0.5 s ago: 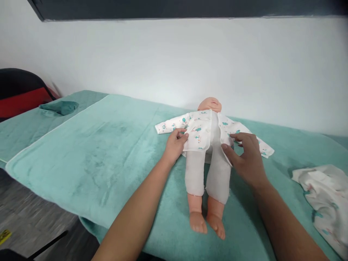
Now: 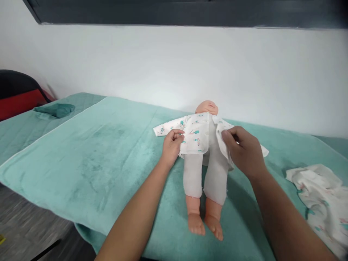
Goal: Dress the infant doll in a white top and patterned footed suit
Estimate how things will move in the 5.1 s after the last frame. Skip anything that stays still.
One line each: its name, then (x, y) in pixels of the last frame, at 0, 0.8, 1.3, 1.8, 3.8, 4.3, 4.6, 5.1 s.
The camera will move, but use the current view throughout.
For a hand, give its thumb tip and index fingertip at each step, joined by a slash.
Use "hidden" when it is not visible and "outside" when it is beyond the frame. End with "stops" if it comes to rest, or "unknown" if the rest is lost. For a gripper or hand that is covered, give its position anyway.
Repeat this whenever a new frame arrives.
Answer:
white patterned baby pants: (323, 203) (323, 203) (338, 216) hidden hidden outside outside hidden
left hand: (184, 138)/(184, 135) (181, 139)/(182, 137) (184, 142)/(186, 140) (196, 207)/(195, 190) unknown
right hand: (222, 135)/(225, 142) (213, 109)/(213, 116) (298, 191)/(310, 181) (318, 252)/(295, 216) outside outside/(251, 254) outside/(247, 247) unknown

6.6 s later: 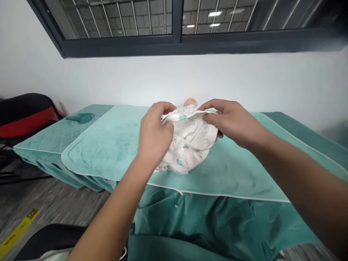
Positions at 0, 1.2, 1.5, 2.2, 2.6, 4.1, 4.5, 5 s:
infant doll: (190, 103) (190, 103) (190, 103) (190, 103) (190, 103) (199, 113) (197, 114) (195, 112)
white patterned baby pants: (186, 139) (192, 172) (193, 159) (195, 164) (192, 176) (196, 146) (194, 144) (193, 137)
left hand: (171, 123)/(178, 113) (192, 128)/(193, 130) (199, 147)/(197, 144) (196, 151)/(195, 142) (197, 168)/(199, 163) (201, 123)/(201, 119) (199, 121)/(198, 122) (196, 109)/(193, 114)
right hand: (203, 118)/(197, 115) (193, 154)/(187, 153) (204, 122)/(191, 125) (205, 135)/(190, 137) (197, 162)/(193, 162) unknown

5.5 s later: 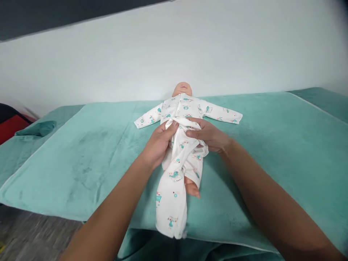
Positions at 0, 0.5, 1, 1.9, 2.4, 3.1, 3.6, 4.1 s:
infant doll: (183, 113) (183, 113) (183, 113) (183, 113) (185, 132) (184, 130) stops
white patterned baby pants: (179, 168) (185, 169) (181, 164) (202, 213) (194, 212) (184, 190) (176, 178) (173, 177)
left hand: (181, 122)/(185, 124) (188, 146)/(187, 146) (181, 139)/(180, 140) (186, 202)/(187, 196) (174, 197)/(173, 195) (166, 175)/(164, 180) (159, 150)/(155, 155) unknown
right hand: (184, 136)/(181, 130) (185, 135)/(183, 130) (178, 141)/(172, 140) unknown

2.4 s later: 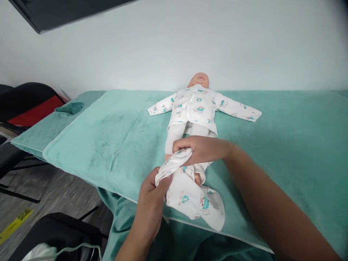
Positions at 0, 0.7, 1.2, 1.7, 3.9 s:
white patterned baby pants: (189, 188) (184, 173) (177, 161) (175, 159) (174, 167)
left hand: (173, 173)/(173, 174) (169, 156)/(167, 161) (165, 134)/(161, 138) unknown
right hand: (179, 167)/(181, 161) (181, 146)/(184, 149) (178, 153)/(177, 145) (180, 142)/(176, 141) (168, 152)/(171, 140)

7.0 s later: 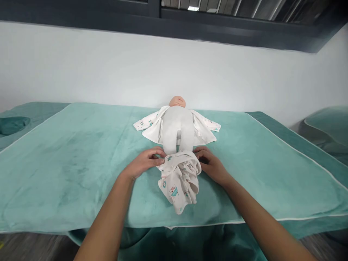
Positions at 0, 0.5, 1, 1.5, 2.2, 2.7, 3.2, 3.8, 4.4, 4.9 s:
infant doll: (178, 130) (178, 130) (178, 130) (178, 130) (178, 130) (177, 121) stops
white patterned baby pants: (180, 177) (175, 170) (179, 162) (177, 154) (180, 153) (179, 154) (181, 155) (177, 155) (178, 153) (179, 152)
left hand: (165, 161)/(167, 158) (164, 146)/(159, 145) (166, 128)/(163, 129) (168, 111)/(168, 113) (165, 131)/(166, 127) (165, 124)/(161, 124) (165, 120)/(163, 118) (163, 119)/(164, 119) (163, 112)/(162, 113) unknown
right hand: (194, 162)/(196, 163) (193, 143)/(196, 146) (195, 125)/(197, 128) (188, 115)/(190, 118) (191, 123)/(191, 124) (189, 125)/(193, 124) (188, 124)/(192, 119) (184, 120)/(187, 119) (184, 110)/(188, 113) (189, 123)/(190, 125)

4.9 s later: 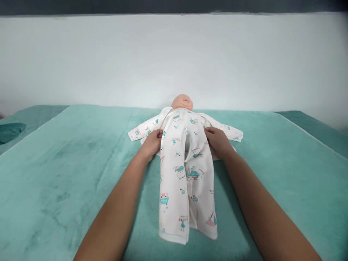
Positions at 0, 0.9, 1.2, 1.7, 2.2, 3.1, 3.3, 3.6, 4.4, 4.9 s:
infant doll: (184, 132) (184, 131) (185, 131) (185, 131) (186, 131) (188, 130) (187, 129) (187, 130) (189, 142) (194, 154)
white patterned baby pants: (186, 169) (189, 175) (192, 174) (193, 174) (193, 174) (194, 172) (194, 172) (194, 172) (193, 168) (196, 178)
right hand: (201, 132)/(202, 134) (198, 141)/(195, 137) (196, 141)/(194, 140) unknown

